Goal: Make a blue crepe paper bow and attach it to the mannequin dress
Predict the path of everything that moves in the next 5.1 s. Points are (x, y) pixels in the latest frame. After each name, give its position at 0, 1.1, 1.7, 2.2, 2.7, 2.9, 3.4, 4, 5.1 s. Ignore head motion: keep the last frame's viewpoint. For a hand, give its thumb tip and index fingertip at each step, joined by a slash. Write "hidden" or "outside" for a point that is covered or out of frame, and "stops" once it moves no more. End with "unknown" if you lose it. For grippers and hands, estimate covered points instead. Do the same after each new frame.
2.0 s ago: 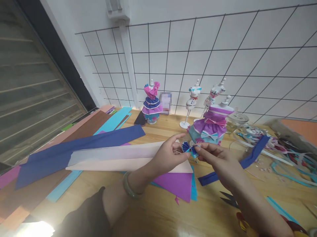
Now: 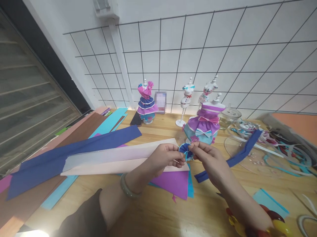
blue crepe paper bow: (186, 151) (186, 152) (184, 153) (184, 145) (183, 146) (183, 145) (183, 147) (185, 146) (187, 151)
left hand: (186, 156)/(184, 158) (185, 157)/(183, 159) (185, 156)/(181, 158) (181, 143)/(183, 149) (177, 138)/(181, 149) (185, 148)/(183, 150) (186, 150)/(184, 152) (185, 146)/(185, 151) (191, 159)/(188, 156)
right hand: (188, 145)/(191, 153) (189, 144)/(190, 152) (186, 147)/(185, 156) (187, 148)/(186, 141) (186, 148)/(187, 138) (187, 149)/(186, 138) (188, 148)/(186, 137) (188, 147)/(187, 135) (189, 146)/(188, 151)

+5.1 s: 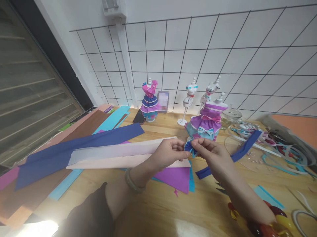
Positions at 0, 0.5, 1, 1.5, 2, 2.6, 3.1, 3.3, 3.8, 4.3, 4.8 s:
blue crepe paper bow: (190, 147) (191, 147) (190, 145) (190, 143) (190, 141) (188, 142) (185, 142) (185, 141) (186, 143) (191, 142) (208, 136)
left hand: (194, 154)/(191, 152) (195, 156)/(192, 153) (192, 151)/(192, 146) (192, 153)/(190, 143) (192, 149)/(189, 150) (192, 150)/(189, 149) (188, 143)/(186, 145) (188, 143)/(185, 145) (190, 146)/(188, 148) (192, 150)/(187, 144) (192, 143)/(186, 135)
right hand: (192, 142)/(191, 147) (192, 141)/(193, 148) (198, 136)/(189, 138) (193, 141)/(194, 148) (193, 141)/(192, 147) (193, 141)/(193, 150) (194, 140)/(189, 147) (199, 136)/(190, 140) (189, 143)/(187, 145) (194, 141)/(192, 142) (214, 138)/(208, 136)

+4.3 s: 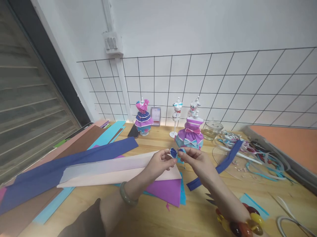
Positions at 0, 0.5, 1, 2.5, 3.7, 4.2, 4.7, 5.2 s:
blue crepe paper bow: (177, 153) (188, 147) (203, 125) (195, 122) stops
left hand: (178, 160)/(175, 155) (178, 154)/(174, 146) (188, 125)/(184, 117) (196, 127)/(194, 113) (195, 123)/(195, 116) stops
right hand: (178, 152)/(178, 152) (192, 147)/(189, 146) (206, 128)/(205, 126) (199, 122)/(199, 124) (199, 122)/(198, 122) (198, 123)/(197, 121) (197, 123)/(197, 121) (198, 123)/(198, 116)

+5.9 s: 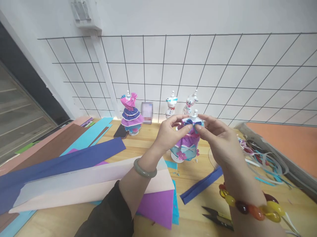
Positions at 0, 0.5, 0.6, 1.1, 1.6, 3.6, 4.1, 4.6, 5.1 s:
right hand: (197, 126)/(198, 116) (199, 124)/(199, 113) (203, 124)/(201, 114) (254, 147)/(248, 143) (250, 178)/(247, 180) (240, 175)/(242, 180) (233, 156)/(233, 162) (202, 126)/(197, 124) (201, 132)/(195, 124)

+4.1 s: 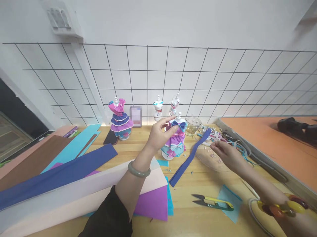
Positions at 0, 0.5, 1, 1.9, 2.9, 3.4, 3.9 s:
right hand: (212, 147)/(212, 152) (184, 125)/(180, 123) (184, 130)/(179, 124) (184, 131)/(179, 124) (212, 150)/(210, 151) unknown

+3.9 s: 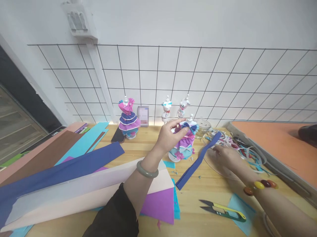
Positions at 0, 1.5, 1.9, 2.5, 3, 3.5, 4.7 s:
left hand: (188, 129)/(188, 120) (191, 131)/(191, 121) (190, 130)/(191, 121) (189, 129)/(187, 116) (187, 128)/(189, 119) (187, 129)/(188, 119) (186, 128)/(179, 111)
right hand: (218, 151)/(217, 152) (198, 134)/(193, 128) (197, 132)/(193, 129) (207, 129)/(203, 123) (193, 119)/(190, 121) (194, 132)/(190, 126) (191, 117)/(190, 121)

